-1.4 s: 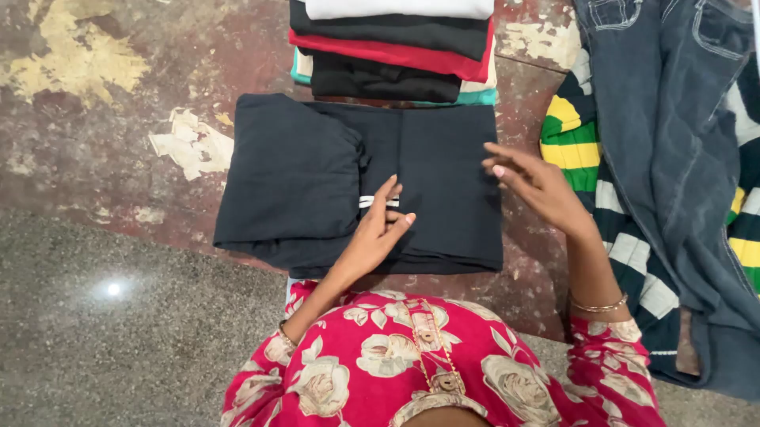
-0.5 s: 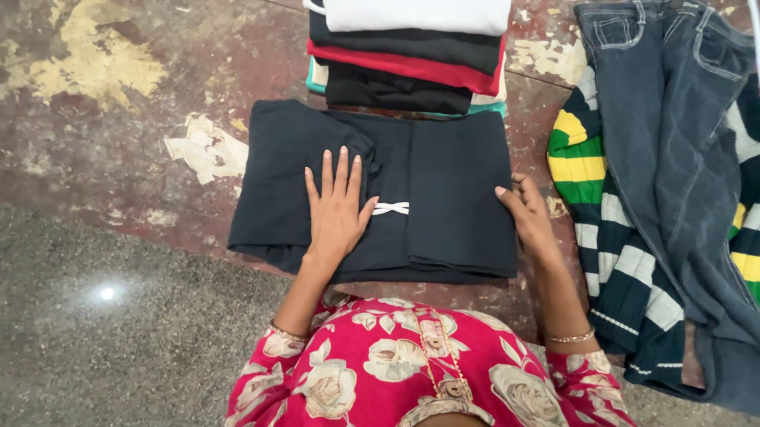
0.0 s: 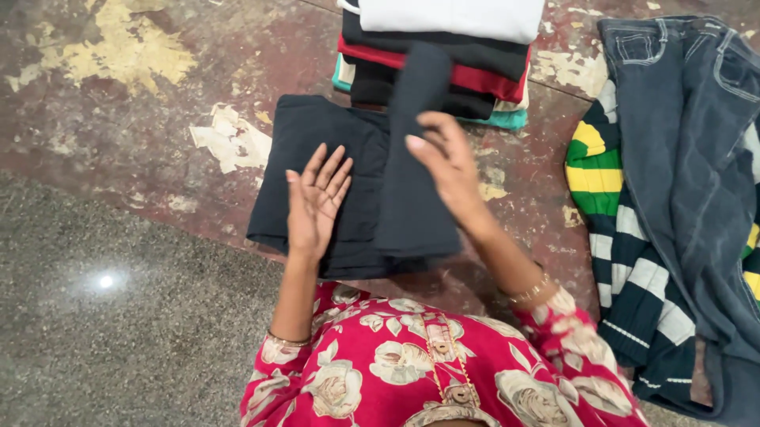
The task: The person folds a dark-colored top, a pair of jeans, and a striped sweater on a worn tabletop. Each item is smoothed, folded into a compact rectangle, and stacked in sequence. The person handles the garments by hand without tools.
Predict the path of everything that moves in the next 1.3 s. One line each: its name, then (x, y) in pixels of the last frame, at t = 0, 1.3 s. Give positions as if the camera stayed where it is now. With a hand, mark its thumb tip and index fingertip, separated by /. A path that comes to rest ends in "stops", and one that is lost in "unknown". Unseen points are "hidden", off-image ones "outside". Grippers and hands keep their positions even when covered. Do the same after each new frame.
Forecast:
dark navy top: (356, 184) (321, 180)
left hand: (289, 171)/(326, 147) (259, 203)/(234, 181)
right hand: (411, 143)/(416, 121) (326, 291)/(307, 224)

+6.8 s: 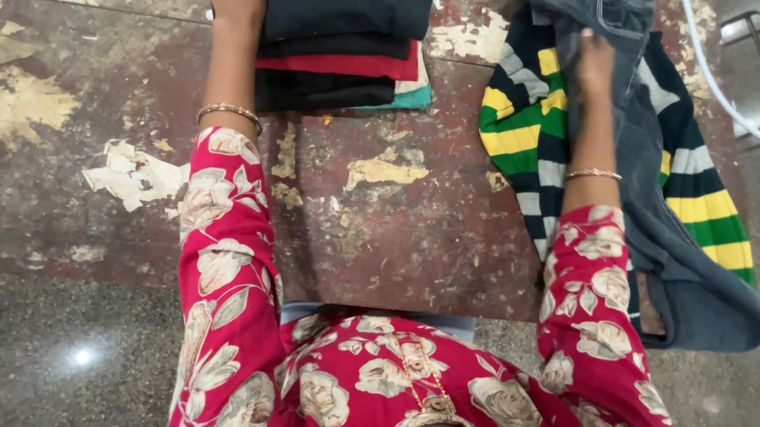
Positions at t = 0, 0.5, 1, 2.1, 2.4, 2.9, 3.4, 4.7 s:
blue jeans: (629, 160) (617, 141) (660, 136) (466, 249) (481, 250) (478, 242) (401, 165) (357, 218)
right hand: (585, 22)/(585, 24) (685, 42)/(657, 26) (736, 26)/(724, 10) (471, 242)/(451, 185) (538, 281)/(559, 234) (572, 256)/(570, 242) (486, 172)/(504, 132) (588, 166)/(604, 141)

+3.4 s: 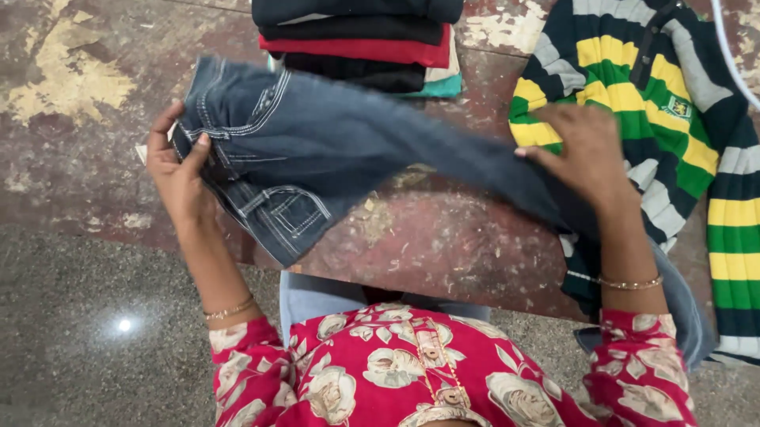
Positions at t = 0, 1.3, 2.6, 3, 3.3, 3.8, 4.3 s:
blue jeans: (433, 142) (386, 195) (400, 177) (387, 167) (395, 155) (397, 164) (408, 138)
left hand: (214, 141)/(183, 108) (99, 109)/(70, 90) (104, 115)/(75, 101) (68, 68)/(40, 64) (134, 81)/(107, 77) (113, 88)/(111, 91) (135, 62)/(94, 49)
right hand: (522, 153)/(544, 111) (633, 150)/(654, 124) (741, 193)/(738, 181) (743, 146)/(738, 140) (728, 142)/(722, 137) (734, 162)/(732, 154) (744, 130)/(739, 123)

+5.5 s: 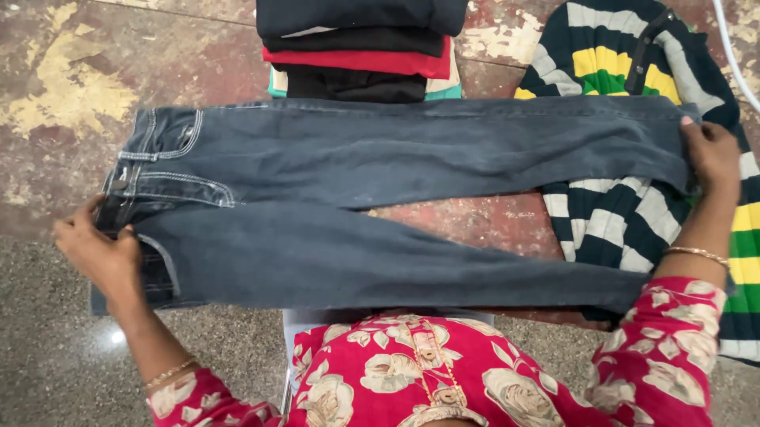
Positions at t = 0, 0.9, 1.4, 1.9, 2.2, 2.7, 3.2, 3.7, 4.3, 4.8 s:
blue jeans: (380, 192) (396, 189) (377, 176) (382, 168) (381, 167) (378, 168) (381, 169) (389, 177) (385, 185) (394, 185)
left hand: (129, 235)/(103, 207) (160, 116)/(158, 105) (70, 115)/(63, 104) (160, 102)/(130, 88) (160, 103)/(127, 91) (153, 124)/(141, 106) (157, 123)/(146, 105) (161, 123)/(151, 106) (177, 134)/(153, 111) (142, 287)/(122, 291)
right hand: (683, 121)/(692, 128) (723, 114)/(743, 100) (755, 89)/(756, 85) (701, 40)/(731, 40) (684, 59)/(710, 54) (686, 214)/(722, 203) (698, 249)/(726, 245) (702, 245)/(731, 243) (707, 241)/(734, 239) (681, 229)/(710, 223)

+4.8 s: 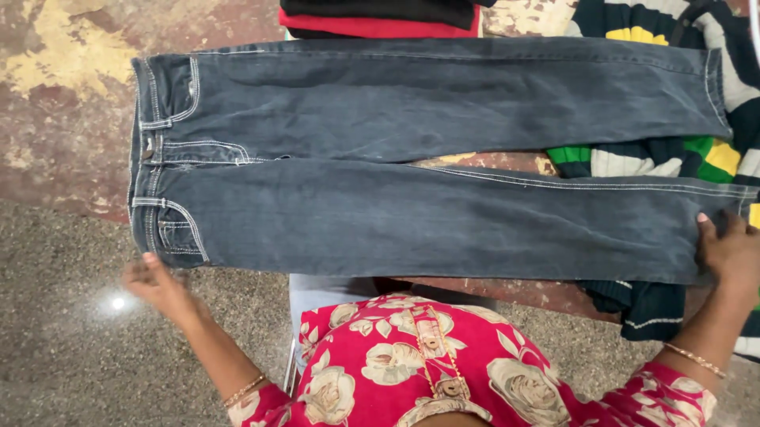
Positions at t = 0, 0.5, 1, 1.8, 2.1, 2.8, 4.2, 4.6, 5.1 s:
blue jeans: (404, 157) (401, 163) (399, 163) (410, 160) (411, 159) (410, 154) (408, 159) (403, 159) (405, 98)
left hand: (147, 251)/(127, 255) (130, 285)/(82, 277) (173, 212)/(153, 201) (166, 118)/(130, 96) (111, 101)/(97, 84) (341, 188)/(317, 138) (155, 275)/(159, 260) (67, 254)/(77, 232) (96, 51)/(77, 38)
right hand: (699, 213)/(731, 207) (701, 212)/(726, 206) (680, 183)/(701, 166) (604, 188)/(614, 169) (604, 188)/(617, 170) (606, 179)/(622, 163) (719, 248)/outside (731, 227)/outside (719, 97)/(752, 76)

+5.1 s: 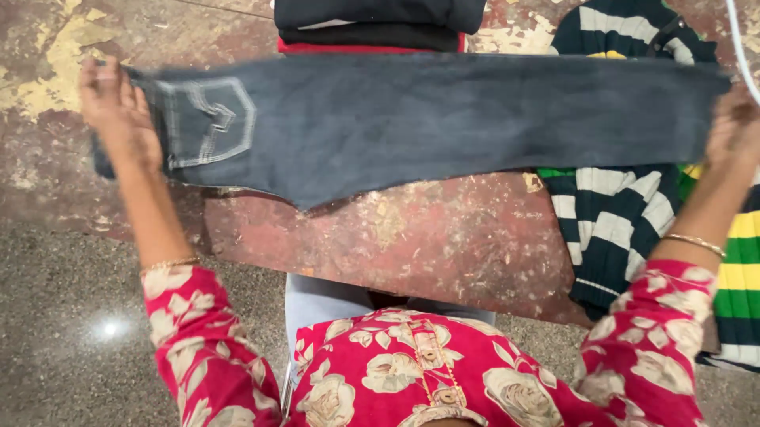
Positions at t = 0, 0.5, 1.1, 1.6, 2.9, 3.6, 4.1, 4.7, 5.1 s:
blue jeans: (404, 121) (410, 119) (411, 118) (403, 118) (379, 185) (376, 184) (376, 188) (375, 188) (392, 187)
left hand: (108, 73)/(89, 61) (176, 102)/(140, 90) (187, 163)/(105, 166) (162, 152)/(92, 177) (208, 144)/(187, 121) (223, 149)/(208, 146) (222, 154)/(208, 153) (240, 159)/(221, 144) (177, 157)/(140, 143)
right hand: (701, 124)/(730, 105) (676, 123)/(726, 108) (705, 119)/(722, 114) (673, 121)/(733, 94) (655, 119)/(663, 104) (673, 124)/(689, 113) (666, 108)/(683, 99) (658, 121)/(682, 113) (700, 105)/(729, 98)

